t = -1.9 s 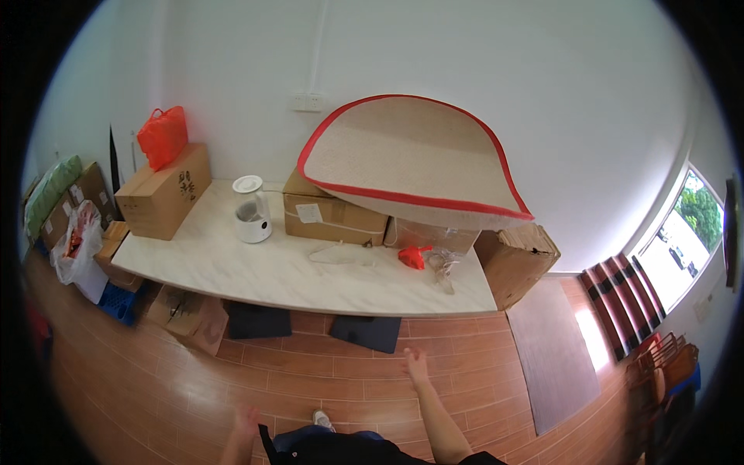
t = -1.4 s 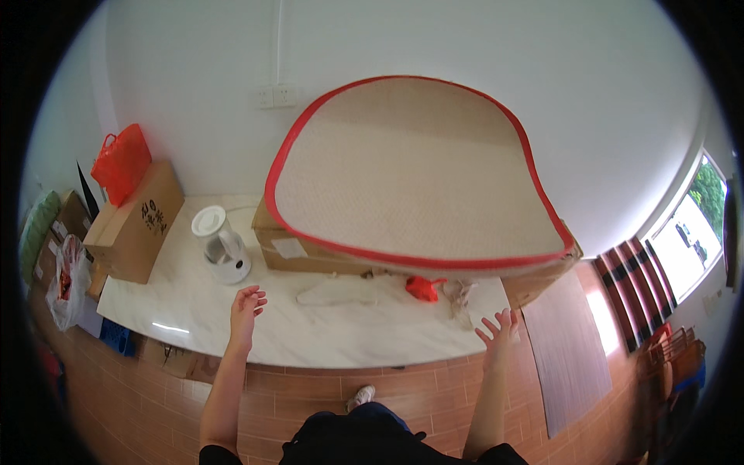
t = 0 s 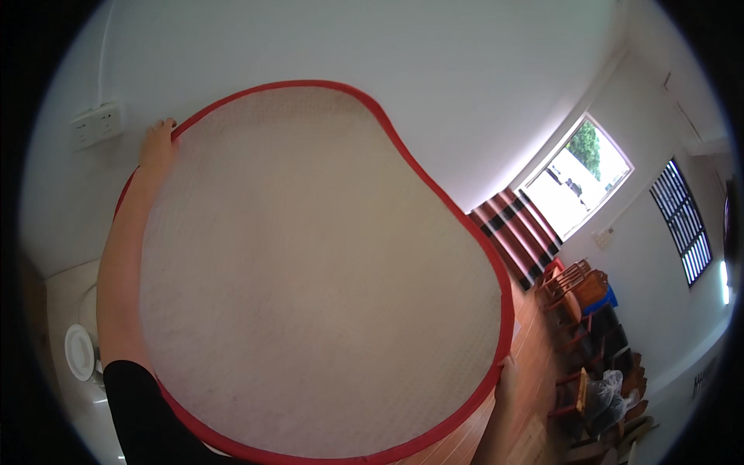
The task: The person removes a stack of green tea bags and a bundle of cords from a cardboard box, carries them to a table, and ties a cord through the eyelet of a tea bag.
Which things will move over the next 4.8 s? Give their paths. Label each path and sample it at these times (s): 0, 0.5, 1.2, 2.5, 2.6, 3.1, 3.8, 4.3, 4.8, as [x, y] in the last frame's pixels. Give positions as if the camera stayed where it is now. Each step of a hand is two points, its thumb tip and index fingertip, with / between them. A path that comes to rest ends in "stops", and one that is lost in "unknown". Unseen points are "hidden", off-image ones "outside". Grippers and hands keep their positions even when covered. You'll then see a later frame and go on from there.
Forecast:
beige woven tray with red rim: [316, 273] [313, 320] [280, 399] [365, 436] [349, 430] [316, 413] [285, 402] [287, 386] [287, 386]
left hand: [174, 141]/[173, 123] [224, 250]/[218, 246] unknown
right hand: [500, 363]/[498, 350] [483, 357]/[485, 347] [476, 395]/[474, 381] outside/[487, 460] outside/[473, 455] [449, 406]/[464, 393] [160, 307]/[164, 307] [182, 289]/[175, 277] [175, 288]/[171, 281]

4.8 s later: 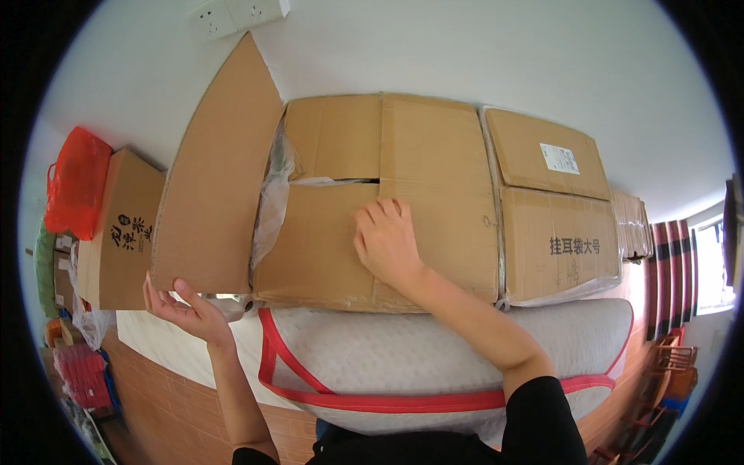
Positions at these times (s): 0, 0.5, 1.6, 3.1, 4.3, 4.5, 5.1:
large cardboard box with plastic liner: [372, 207] [352, 207] [383, 217] [364, 253] [376, 256] [372, 256] [334, 260]
stack of green tea bags: hidden hidden hidden [403, 240] [409, 299] [409, 257] [410, 155]
left hand: [177, 283]/[149, 276] [152, 278]/[128, 249] [172, 236]/[169, 213] [270, 199]/[268, 174] [262, 205]/[262, 184] [267, 205]/[270, 184] [262, 187]/[291, 173]
right hand: [364, 229]/[360, 219] [440, 150]/[452, 151] [483, 167]/[497, 179] [399, 203]/[407, 185] [437, 327]/[424, 270] [435, 294]/[432, 232] [460, 143]/[456, 139]

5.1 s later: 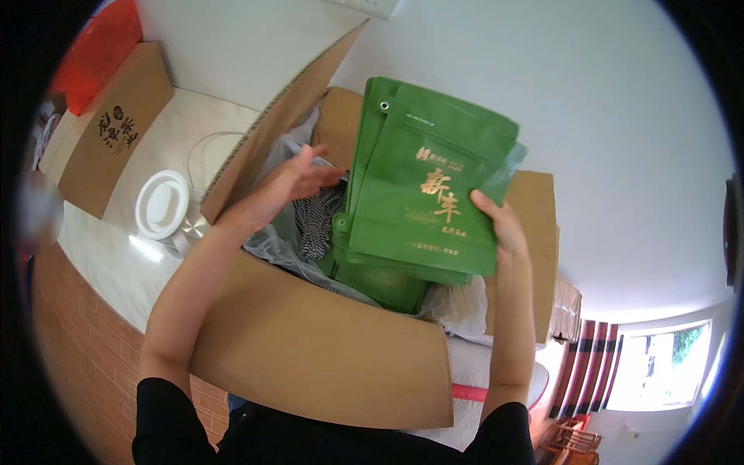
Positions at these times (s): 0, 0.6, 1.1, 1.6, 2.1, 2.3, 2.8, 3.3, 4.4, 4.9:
beige woven tray with red rim: [471, 378] [471, 378] [471, 378] [471, 378] [471, 378] [471, 378] [471, 378] [471, 378] [350, 405] [373, 384]
large cardboard box with plastic liner: [355, 273] [355, 273] [355, 273] [387, 224] [392, 216] [371, 205] [367, 197] [383, 205] stops
stack of green tea bags: [430, 184] [269, 78] [134, 90] [112, 107] [70, 169] [95, 185] [103, 303] [162, 285] [136, 305] [136, 305]
bundle of black-and-white cords: [317, 219] [317, 219] [380, 280] [428, 340] [565, 305] [551, 313] [408, 292] [109, 256] [131, 298] [131, 298]
left hand: [313, 151]/[327, 151] [181, 88]/[212, 83] [147, 113]/[163, 113] [122, 126]/[133, 110] [87, 187]/[92, 168] [108, 221]/[113, 195] [90, 339]/[104, 318] [145, 302]/[152, 300] [233, 423]/[240, 420] outside
right hand: [476, 192]/[467, 187] [334, 189]/[349, 201] [414, 305]/[409, 271] [444, 358]/[451, 319] [552, 317]/[560, 310] [552, 320]/[548, 314] [420, 279]/[411, 273] [134, 270]/[135, 251] [431, 435]/[462, 424] outside

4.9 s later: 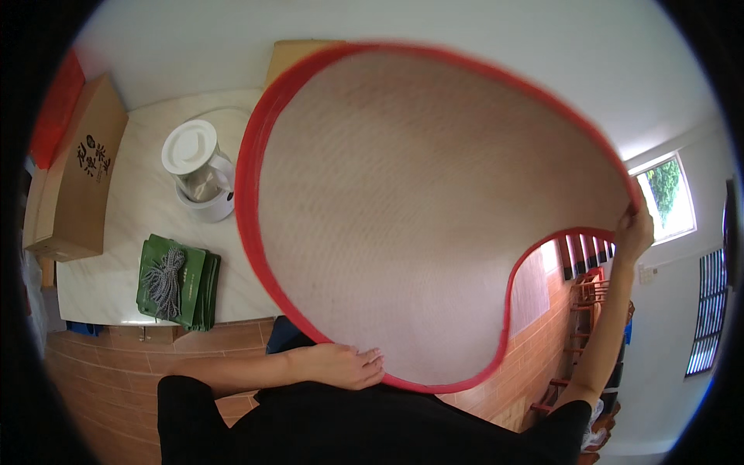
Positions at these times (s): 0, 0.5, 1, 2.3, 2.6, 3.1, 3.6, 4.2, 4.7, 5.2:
beige woven tray with red rim: [413, 209] [439, 89] [435, 68] [422, 89] [417, 94] [417, 75] [419, 86] [400, 51] stops
stack of green tea bags: [179, 282] [179, 282] [179, 282] [179, 282] [179, 282] [179, 282] [179, 282] [179, 282] [179, 282] [181, 299]
bundle of black-and-white cords: [166, 279] [166, 279] [166, 279] [166, 279] [166, 279] [166, 279] [166, 279] [166, 279] [166, 279] [176, 300]
left hand: [365, 372]/[374, 364] [385, 201]/[395, 191] [340, 97]/[337, 92] [291, 127]/[282, 99] [289, 149]/[290, 132] [301, 155]/[298, 147] [315, 134]/[322, 111] [291, 270]/[278, 242] [200, 328]/[193, 335] [184, 315]/[189, 322]
right hand: [631, 200]/[636, 178] [579, 17]/[571, 0] [535, 33]/[537, 19] [582, 175]/[586, 165] [551, 223]/[539, 208] [542, 143]/[525, 138] [519, 190]/[510, 180] [293, 250]/[264, 264] [186, 244]/[195, 219] [188, 277]/[194, 269]

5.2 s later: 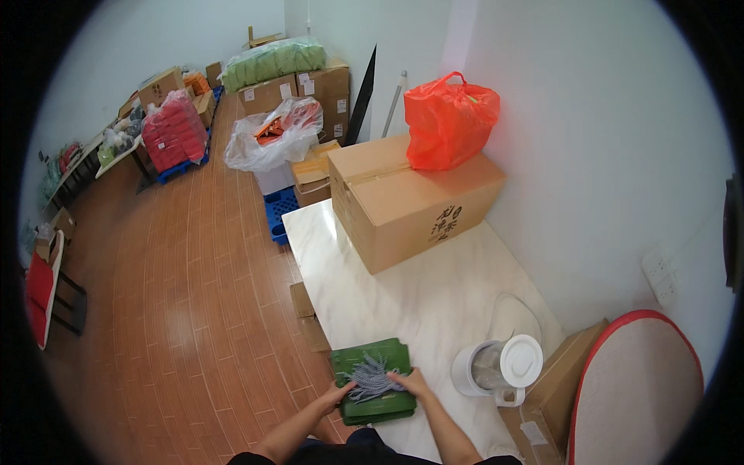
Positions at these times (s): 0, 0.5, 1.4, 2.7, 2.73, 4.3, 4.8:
stack of green tea bags: [373, 381] [251, 346] [123, 265] [88, 209] [88, 209] [73, 196] [78, 174]
bundle of black-and-white cords: [372, 379] [248, 344] [121, 264] [86, 213] [86, 212] [70, 200] [78, 176]
left hand: [356, 383]/[345, 379] [247, 357]/[243, 352] [123, 289]/[127, 291] [86, 226]/[91, 225] [85, 227]/[90, 226] [70, 206]/[73, 207] [75, 182]/[77, 184]
right hand: [390, 374]/[397, 373] [272, 334]/[283, 331] [132, 248]/[140, 255] [145, 216]/[152, 216] [141, 211]/[147, 212] [93, 193]/[95, 194] [114, 190]/[114, 191]

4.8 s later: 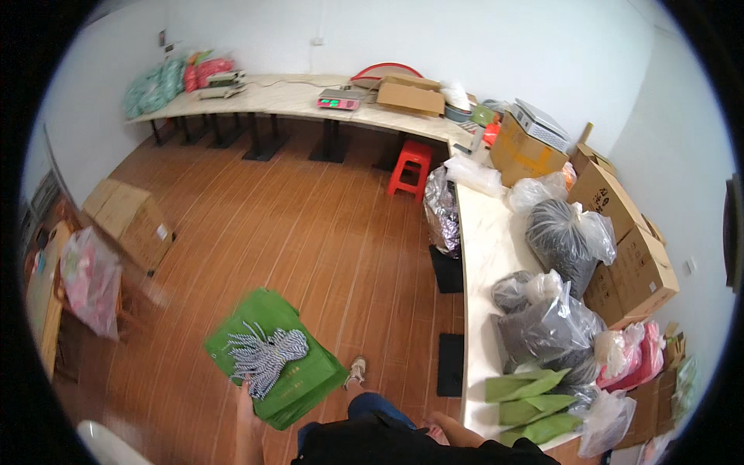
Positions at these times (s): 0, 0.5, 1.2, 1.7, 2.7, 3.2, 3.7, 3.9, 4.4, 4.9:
stack of green tea bags: [276, 358] [304, 246] [325, 150] [364, 128] [385, 119] [391, 121] [390, 123] [392, 123] [388, 117] [390, 116]
bundle of black-and-white cords: [267, 355] [294, 249] [320, 153] [363, 133] [388, 122] stops
single green tea bag: hidden hidden hidden hidden hidden [401, 143] [414, 118] [419, 99] [361, 105] [355, 106]
left hand: [243, 374]/[250, 367] [275, 264]/[284, 269] [307, 156]/[313, 164] [351, 132]/[350, 142] [379, 118]/[376, 123] [380, 118]/[378, 127] [380, 119]/[377, 129] [382, 120]/[379, 130] [377, 120]/[374, 120] [337, 124]/[329, 123]
right hand: [425, 423]/[427, 429] [392, 273]/[397, 279] [407, 253]/[407, 260] [425, 188]/[426, 193] [406, 128]/[408, 135] [409, 130]/[411, 134] [419, 110]/[424, 111] [421, 93]/[424, 95] [373, 93]/[374, 97] [396, 116]/[398, 117]

